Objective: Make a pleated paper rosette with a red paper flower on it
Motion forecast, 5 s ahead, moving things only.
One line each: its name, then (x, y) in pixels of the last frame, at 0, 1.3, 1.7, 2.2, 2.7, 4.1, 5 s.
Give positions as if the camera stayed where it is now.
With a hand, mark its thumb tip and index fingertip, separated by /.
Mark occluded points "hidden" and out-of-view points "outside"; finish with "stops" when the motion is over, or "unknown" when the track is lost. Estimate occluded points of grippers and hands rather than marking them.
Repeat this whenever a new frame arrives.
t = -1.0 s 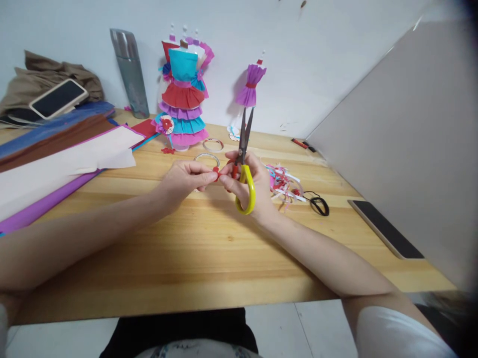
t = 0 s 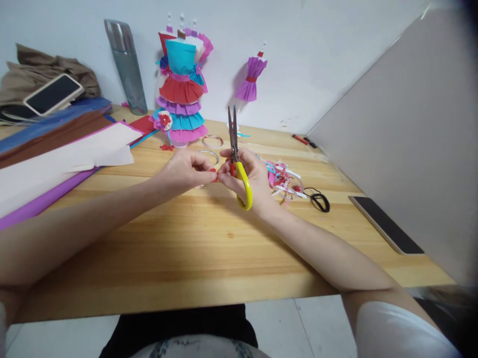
scissors with yellow and red handles: (236, 161) (235, 162) (236, 164) (225, 179) (219, 180) stops
small red paper flower: (214, 174) (217, 179) (216, 170) (211, 157) (212, 161) stops
left hand: (218, 176)/(211, 181) (219, 178)/(212, 183) (217, 170)/(210, 178) (214, 157)/(215, 164) (212, 162)/(208, 172) (211, 162)/(209, 172) (209, 160)/(206, 168)
right hand: (212, 175)/(224, 156) (214, 177)/(222, 157) (214, 175)/(223, 157) (221, 182)/(212, 184) (213, 185)/(208, 187) (212, 182)/(205, 186) (214, 181)/(208, 190)

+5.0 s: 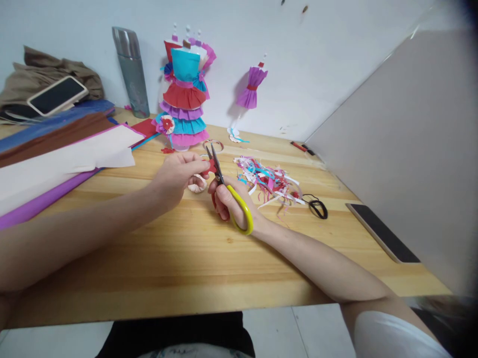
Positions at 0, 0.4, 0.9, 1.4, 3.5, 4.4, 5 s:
scissors with yellow and red handles: (222, 184) (222, 184) (221, 186) (229, 182) (239, 170) stops
small red paper flower: (212, 165) (210, 166) (205, 169) (206, 168) (217, 175) (216, 180) (214, 182)
left hand: (211, 165)/(207, 172) (210, 165)/(206, 171) (206, 167)/(203, 172) (207, 167)/(204, 170) (218, 174)/(213, 181) (217, 173)/(216, 181) (216, 180)/(211, 185)
right hand: (216, 185)/(209, 194) (218, 184)/(210, 196) (217, 190)/(213, 203) (225, 183)/(221, 196) (214, 180)/(224, 168) stops

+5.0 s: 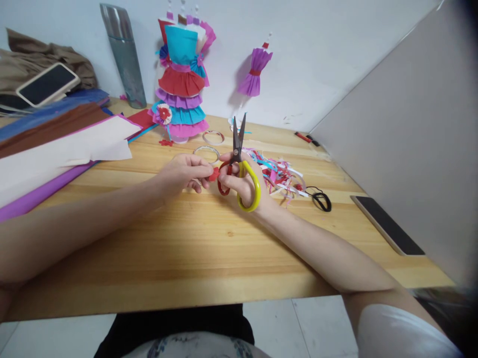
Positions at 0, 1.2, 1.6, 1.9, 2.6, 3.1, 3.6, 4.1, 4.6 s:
scissors with yellow and red handles: (238, 161) (227, 173) (223, 176) stops
small red paper flower: (214, 174) (212, 158) (211, 157) (212, 158) stops
left hand: (215, 172)/(211, 177) (210, 155)/(208, 164) (208, 155)/(207, 164) stops
right hand: (218, 177)/(222, 159) (219, 178)/(214, 180) (211, 183)/(204, 177) (210, 181)/(206, 178) (209, 182)/(205, 180) (211, 181)/(205, 179) (209, 181)/(208, 181) (210, 179)/(204, 180) (210, 180)/(207, 183)

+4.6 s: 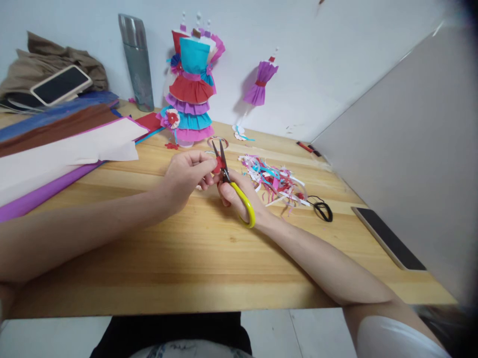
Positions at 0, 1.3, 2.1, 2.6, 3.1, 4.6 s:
scissors with yellow and red handles: (227, 180) (242, 168) (241, 203) stops
small red paper flower: (218, 166) (218, 165) (225, 176) (225, 176) (227, 176) (224, 181)
left hand: (214, 164)/(214, 173) (216, 162)/(215, 171) (224, 173)/(219, 186) (224, 175)/(220, 185) (218, 157)/(223, 169) (225, 174)/(221, 183)
right hand: (217, 185)/(212, 187) (228, 167)/(233, 182) (231, 187)/(231, 185) (223, 180)/(231, 183) (227, 179)/(235, 181) (224, 186)/(231, 186)

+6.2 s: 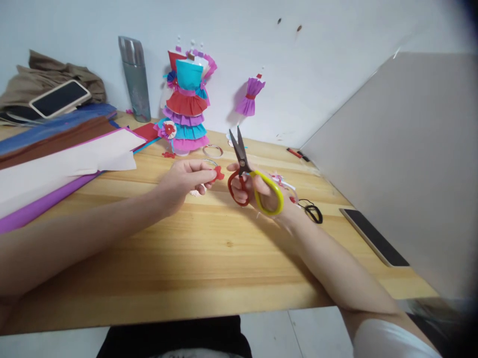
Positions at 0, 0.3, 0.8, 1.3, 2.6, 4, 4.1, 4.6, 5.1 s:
scissors with yellow and red handles: (246, 171) (232, 187) (227, 192) (225, 193) (226, 195) (238, 176) stops
small red paper flower: (218, 174) (219, 173) (217, 177) (216, 179) (212, 179) (219, 185) (220, 185) (222, 186) (218, 191)
left hand: (218, 175)/(214, 181) (217, 175)/(212, 181) (216, 176)/(210, 184) (214, 178)/(209, 186) (211, 180)/(206, 185) (220, 186)/(215, 193) (220, 186)/(216, 194) (222, 190)/(218, 197) (221, 182)/(218, 190)
right hand: (253, 180)/(231, 172) (235, 197)/(220, 194) (224, 201)/(211, 194) (221, 202)/(212, 197) (222, 202)/(224, 207) (217, 188)/(226, 175) (215, 187)/(226, 175) (221, 188)/(226, 176) (221, 190)/(223, 177)

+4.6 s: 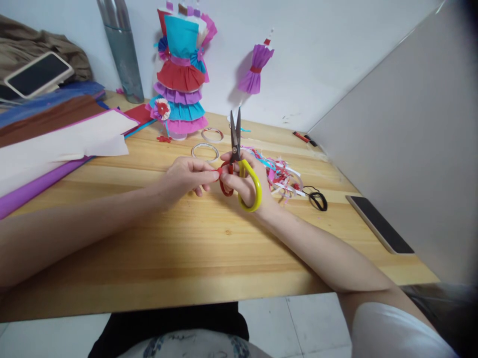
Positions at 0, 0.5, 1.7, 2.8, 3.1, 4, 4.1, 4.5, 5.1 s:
left hand: (220, 176)/(215, 184) (219, 167)/(216, 176) (216, 163)/(214, 176) (217, 172)/(212, 180) (215, 166)/(214, 180) (217, 162)/(213, 174) (219, 168)/(213, 178) (215, 176)/(210, 180) (213, 160)/(212, 174)

